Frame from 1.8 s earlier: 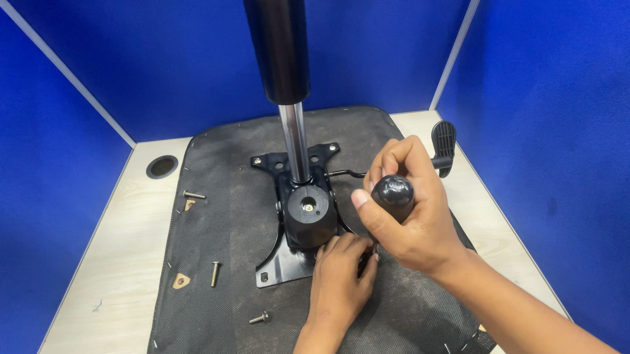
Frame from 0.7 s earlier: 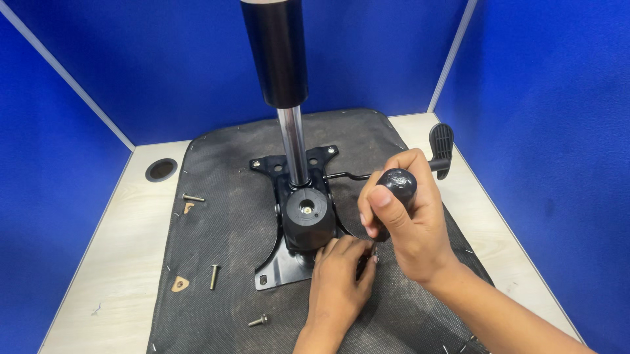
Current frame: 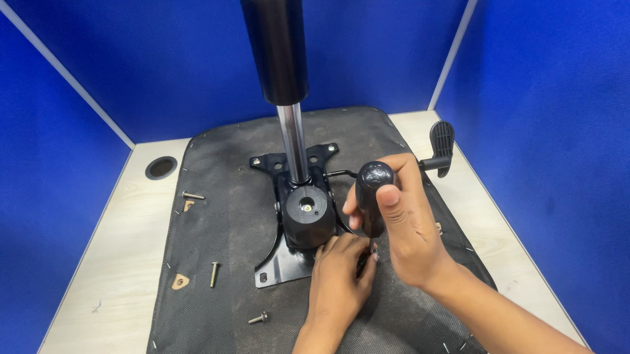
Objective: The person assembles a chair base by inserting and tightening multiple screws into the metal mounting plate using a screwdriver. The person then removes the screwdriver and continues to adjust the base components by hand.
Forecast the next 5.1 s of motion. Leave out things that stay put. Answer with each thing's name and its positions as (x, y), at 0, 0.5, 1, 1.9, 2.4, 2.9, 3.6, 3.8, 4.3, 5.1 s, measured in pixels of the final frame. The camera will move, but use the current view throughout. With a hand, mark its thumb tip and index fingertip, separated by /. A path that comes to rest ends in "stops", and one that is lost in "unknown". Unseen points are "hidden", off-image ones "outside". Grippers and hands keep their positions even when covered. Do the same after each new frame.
black-handled screwdriver: (373, 197) (392, 186) (400, 185) (391, 173) (413, 193) (402, 174) (419, 205) (411, 200) (413, 199) (423, 218)
left hand: (375, 258)/(371, 248) (375, 259)/(372, 247) (374, 258)/(370, 247) (406, 171)/(392, 135) (457, 185)/(417, 151) (424, 171)/(427, 148) (471, 194)/(456, 174) (459, 202)/(447, 171) (428, 217)/(438, 164) (457, 242)/(458, 191)
right hand: (392, 193)/(371, 184) (377, 186)/(396, 173) (440, 166)/(378, 163) (418, 165)/(372, 171) (391, 240)/(391, 231) (387, 238)/(381, 217) (401, 254)/(399, 236) (403, 245)/(394, 238) (402, 236)/(387, 215) (407, 258)/(397, 238)

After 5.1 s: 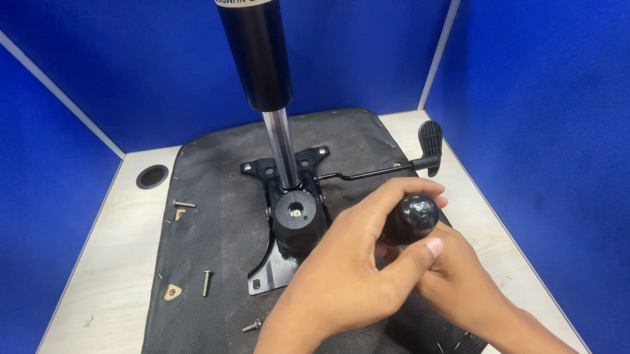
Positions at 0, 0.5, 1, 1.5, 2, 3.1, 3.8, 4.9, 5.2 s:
black-handled screwdriver: (409, 220) (397, 219) (407, 207) (405, 234) (415, 206) (397, 219) (384, 213) (400, 197) (401, 199)
left hand: (439, 245)/(440, 193) (445, 239)/(413, 190) (419, 234)/(414, 183) (454, 250)/(432, 191) (419, 233)/(407, 177) (448, 229)/(428, 194) (444, 228)/(405, 209) (436, 216)/(408, 188) (408, 222)/(402, 170)
right hand: (396, 260)/(386, 240) (385, 269)/(373, 237) (393, 242)/(377, 218) (384, 278)/(382, 266) (394, 244)/(379, 221) (384, 270)/(373, 253) (376, 269)/(364, 250) (383, 255)/(382, 245) (382, 244)/(375, 230)

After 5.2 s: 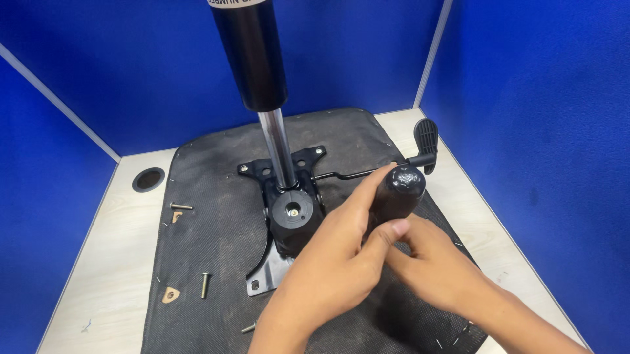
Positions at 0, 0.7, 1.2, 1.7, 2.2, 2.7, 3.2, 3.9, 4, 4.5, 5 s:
black-handled screwdriver: (396, 198) (403, 196) (387, 199) (400, 197) (378, 203) (395, 189) (386, 206) (390, 196) (386, 194) (383, 219) (399, 194)
left hand: (402, 221)/(396, 169) (429, 225)/(397, 149) (426, 218)/(390, 197) (417, 225)/(407, 179) (427, 214)/(390, 205) (411, 208)/(399, 180) (440, 215)/(400, 207) (402, 223)/(392, 190) (405, 220)/(388, 187) (434, 237)/(408, 202) (401, 225)/(395, 182)
right hand: (378, 243)/(371, 229) (382, 248)/(379, 242) (373, 256)/(360, 226) (387, 252)/(392, 254) (380, 256)/(372, 242) (381, 236)/(367, 208) (378, 264)/(366, 245) (380, 238)/(359, 207) (376, 239)/(363, 219) (378, 266)/(372, 257) (382, 235)/(365, 214)

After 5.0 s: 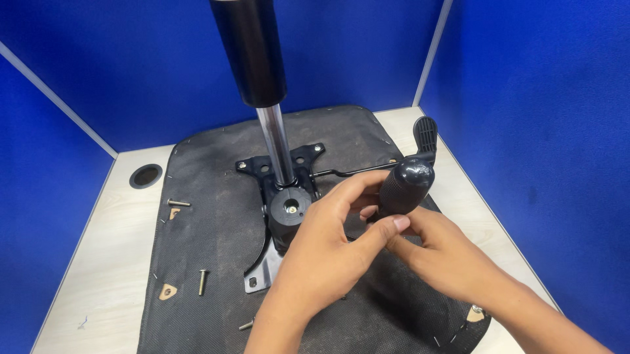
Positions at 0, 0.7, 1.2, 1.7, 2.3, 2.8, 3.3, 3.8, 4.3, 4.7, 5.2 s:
black-handled screwdriver: (402, 193) (383, 212) (405, 195) (377, 208) (386, 189) (385, 217) (393, 195) (397, 212) (395, 193) (396, 204) (402, 206)
left hand: (404, 223)/(399, 180) (427, 234)/(401, 196) (406, 228)/(402, 183) (421, 228)/(396, 194) (393, 220)/(383, 184) (431, 235)/(414, 200) (395, 226)/(391, 185) (421, 239)/(404, 208) (388, 224)/(394, 184) (406, 235)/(393, 202) (404, 237)/(404, 206)
right hand: (383, 234)/(367, 213) (374, 265)/(360, 236) (383, 235)/(367, 208) (370, 260)/(357, 229) (382, 234)/(370, 209) (377, 265)/(364, 246) (380, 239)/(367, 223) (380, 260)/(365, 237) (375, 235)/(369, 230) (380, 249)/(365, 240) (377, 242)/(362, 232)

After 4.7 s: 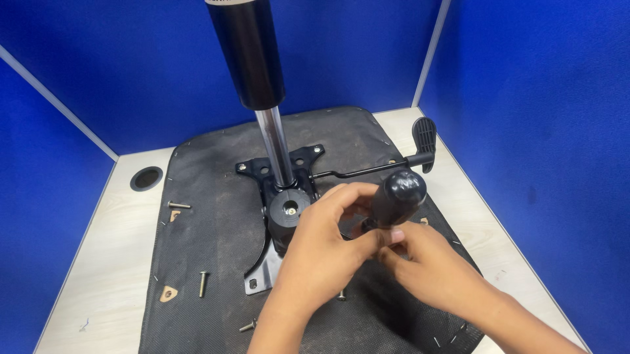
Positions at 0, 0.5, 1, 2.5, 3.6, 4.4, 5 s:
black-handled screwdriver: (394, 204) (400, 205) (398, 206) (368, 194) (352, 181) (382, 200) (357, 206)
left hand: (404, 235)/(390, 202) (402, 236)/(402, 205) (405, 240)/(379, 220) (385, 218)/(376, 212) (374, 206)/(369, 205) (403, 238)/(387, 222) (389, 216)/(368, 209)
right hand: (379, 249)/(364, 240) (376, 242)/(360, 232) (373, 257)/(380, 256) (362, 262)/(357, 241) (359, 264)/(354, 239) (361, 264)/(376, 262) (365, 265)/(362, 249)

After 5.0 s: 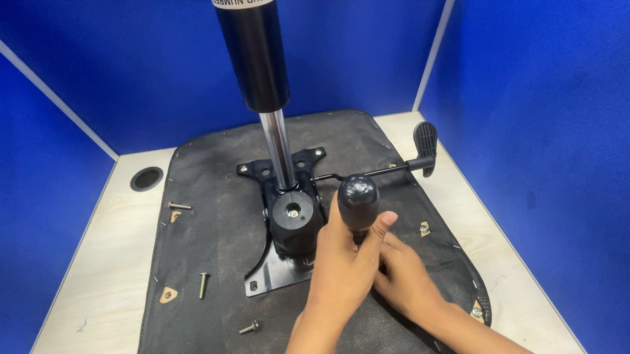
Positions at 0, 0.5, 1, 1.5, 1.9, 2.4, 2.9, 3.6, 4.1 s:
black-handled screwdriver: (358, 208) (375, 195) (386, 191) (393, 203) (391, 209) (387, 195) (373, 180) (394, 205) (375, 205)
left hand: (391, 218)/(370, 211) (390, 231)/(381, 214) (394, 227)/(382, 208) (411, 240)/(368, 225) (411, 241)/(358, 230) (407, 228)/(388, 215) (379, 217)/(377, 201) (410, 233)/(359, 230) (400, 223)/(366, 222)
right hand: (366, 267)/(362, 252) (366, 269)/(371, 256) (367, 270)/(369, 253) (363, 277)/(371, 270) (364, 271)/(366, 252) (369, 271)/(371, 256) (366, 271)/(365, 244) (363, 271)/(369, 251) (366, 270)/(363, 241)

